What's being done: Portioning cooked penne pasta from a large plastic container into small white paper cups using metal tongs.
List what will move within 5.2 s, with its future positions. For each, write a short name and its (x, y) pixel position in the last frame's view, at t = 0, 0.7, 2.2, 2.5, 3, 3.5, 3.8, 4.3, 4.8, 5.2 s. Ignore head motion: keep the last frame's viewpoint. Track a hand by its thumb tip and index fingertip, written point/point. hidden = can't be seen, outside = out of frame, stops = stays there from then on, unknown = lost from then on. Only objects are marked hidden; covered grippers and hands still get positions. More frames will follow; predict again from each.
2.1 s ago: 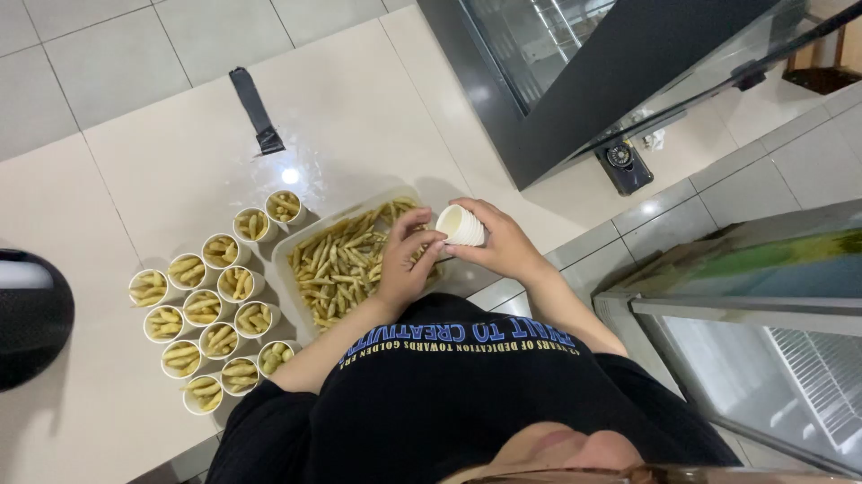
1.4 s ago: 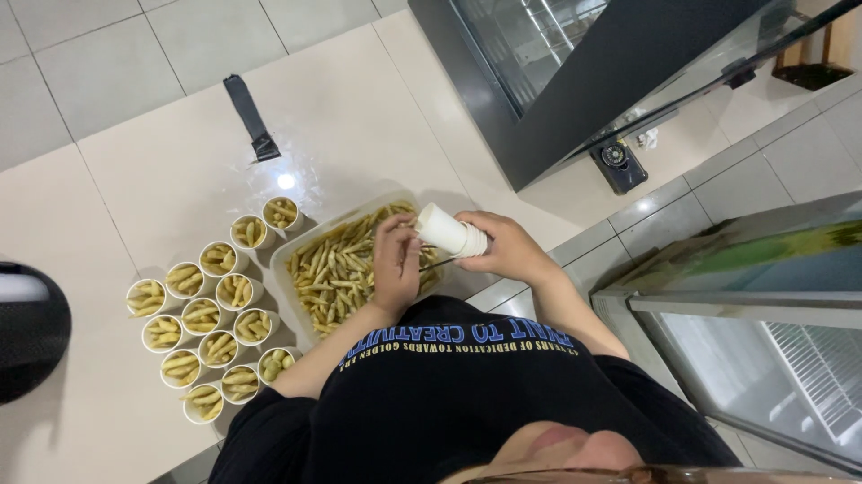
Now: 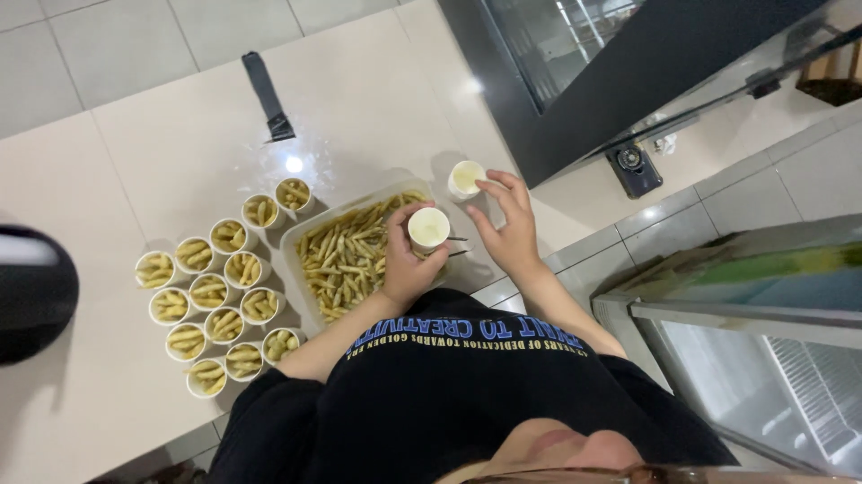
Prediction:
white paper cup: (428, 230) (305, 289) (270, 308) (269, 306) (288, 304) (287, 306) (286, 308) (288, 309) (279, 313) (286, 311)
stack of white paper cups: (466, 180) (454, 193) stops
metal tongs: (457, 247) (382, 259) (312, 306) (368, 263) (373, 284) (390, 304) (357, 312) (347, 298) (339, 281) (345, 254)
left hand: (444, 247)/(419, 207) (338, 288)/(292, 266) (299, 307)/(254, 292) (299, 306)/(257, 289) (316, 301)/(273, 287) (316, 302)/(269, 290) (317, 303)/(270, 292) (318, 304)/(271, 291) (312, 306)/(257, 296) (317, 306)/(267, 292)
right hand: (470, 211)/(478, 185) (416, 292)/(399, 248) (344, 303)/(317, 295) (405, 264)/(383, 251) (407, 275)/(412, 270) (414, 287)/(442, 280) (387, 295)/(398, 289) (361, 292)/(364, 283) (367, 276)/(365, 274) (369, 250)/(375, 243)

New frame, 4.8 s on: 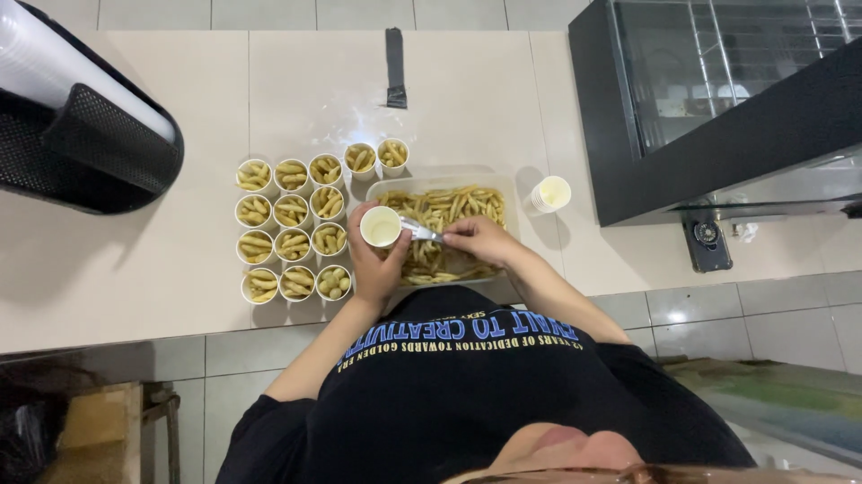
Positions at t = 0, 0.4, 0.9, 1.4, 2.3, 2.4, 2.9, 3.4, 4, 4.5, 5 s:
metal tongs: (424, 233) (445, 205) (488, 239) (448, 245) (431, 233) (434, 218) (455, 202) (492, 218) (466, 250) (440, 257) (425, 261)
right hand: (445, 241)/(442, 241) (461, 215)/(465, 213) (508, 239)/(529, 248) (471, 247)/(480, 248) (450, 239)/(448, 237) (457, 226)/(457, 228) (472, 208)/(478, 210) (511, 222)/(526, 233) (487, 250)/(504, 255) (471, 252)/(477, 259) (437, 261)/(438, 256)

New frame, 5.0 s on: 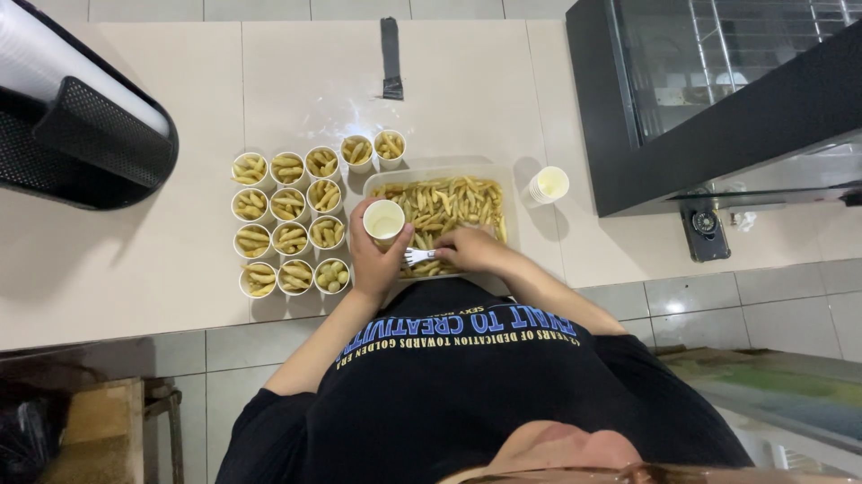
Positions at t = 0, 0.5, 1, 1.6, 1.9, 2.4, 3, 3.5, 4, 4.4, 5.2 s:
metal tongs: (423, 254) (434, 214) (454, 187) (494, 180) (478, 208) (453, 221) (458, 216) (451, 202) (469, 225) (487, 228) (425, 251)
left hand: (409, 227)/(377, 201) (403, 226)/(365, 199) (406, 226)/(370, 200) (412, 227)/(380, 199) (419, 228)/(384, 202) (426, 229)/(395, 202) (423, 229)/(391, 202) (425, 230)/(394, 204) (419, 228)/(392, 202) (419, 227)/(390, 202) (417, 226)/(384, 199)
right hand: (434, 254)/(435, 248) (456, 220)/(453, 217) (472, 193)/(476, 193) (511, 198)/(519, 192) (498, 214)/(502, 209) (471, 227)/(483, 231) (480, 227)/(485, 225) (483, 218)/(480, 207) (487, 229)/(494, 231) (504, 232)/(518, 239) (438, 252)/(442, 246)

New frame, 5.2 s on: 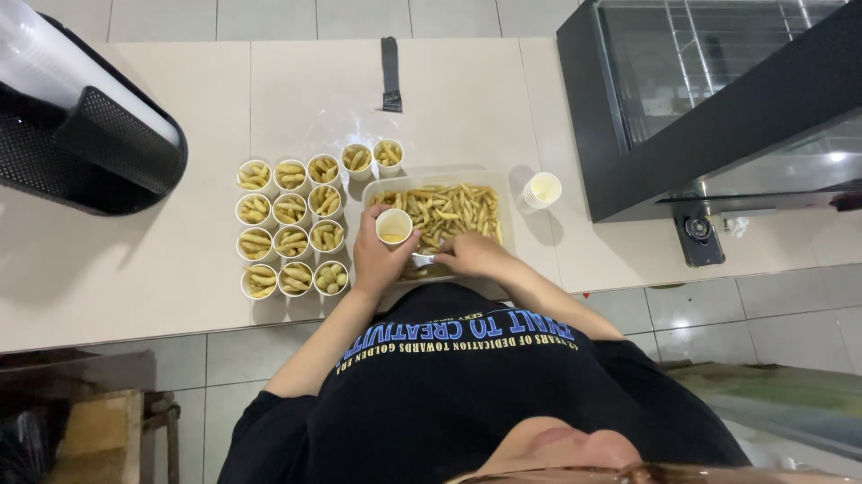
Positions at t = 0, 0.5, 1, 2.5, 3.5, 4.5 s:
metal tongs: (424, 259) (422, 258) (431, 239) (427, 244) (442, 197) (445, 246)
right hand: (437, 261)/(441, 256) (430, 259)/(434, 257) (451, 243)/(451, 244) (436, 246)/(444, 247) (462, 209)/(467, 211) (465, 247)/(479, 253)

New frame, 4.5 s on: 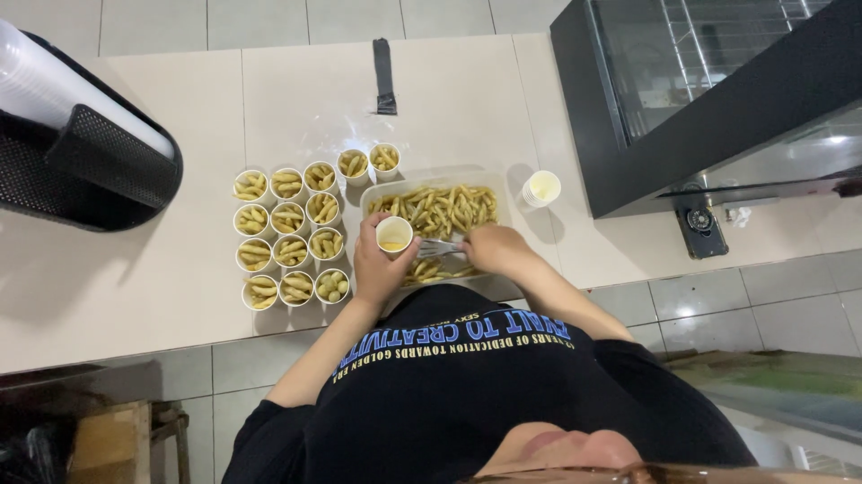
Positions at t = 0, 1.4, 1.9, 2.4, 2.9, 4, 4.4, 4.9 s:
metal tongs: (442, 247) (469, 199) (467, 197) (436, 211) (437, 210) (423, 260) (418, 257) (427, 225)
right hand: (462, 247)/(477, 253) (487, 204)/(500, 211) (487, 207)/(497, 208) (453, 221)/(465, 220) (468, 216)/(470, 210) (436, 265)/(437, 262) (423, 260)/(426, 257) (447, 234)/(447, 236)

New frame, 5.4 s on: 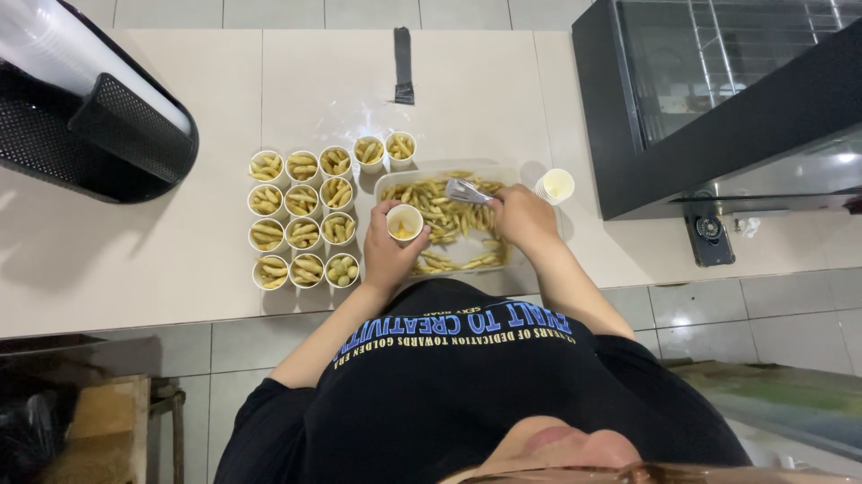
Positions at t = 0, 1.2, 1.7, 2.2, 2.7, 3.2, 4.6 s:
metal tongs: (470, 194) (469, 195) (449, 198) (477, 192) (493, 220) (463, 229) (430, 229)
right hand: (491, 202)/(495, 202) (490, 205)/(491, 195) (475, 215)/(470, 198) (498, 210)/(503, 196) (512, 223)/(528, 231) (479, 230)/(493, 237) (438, 233)/(439, 236)

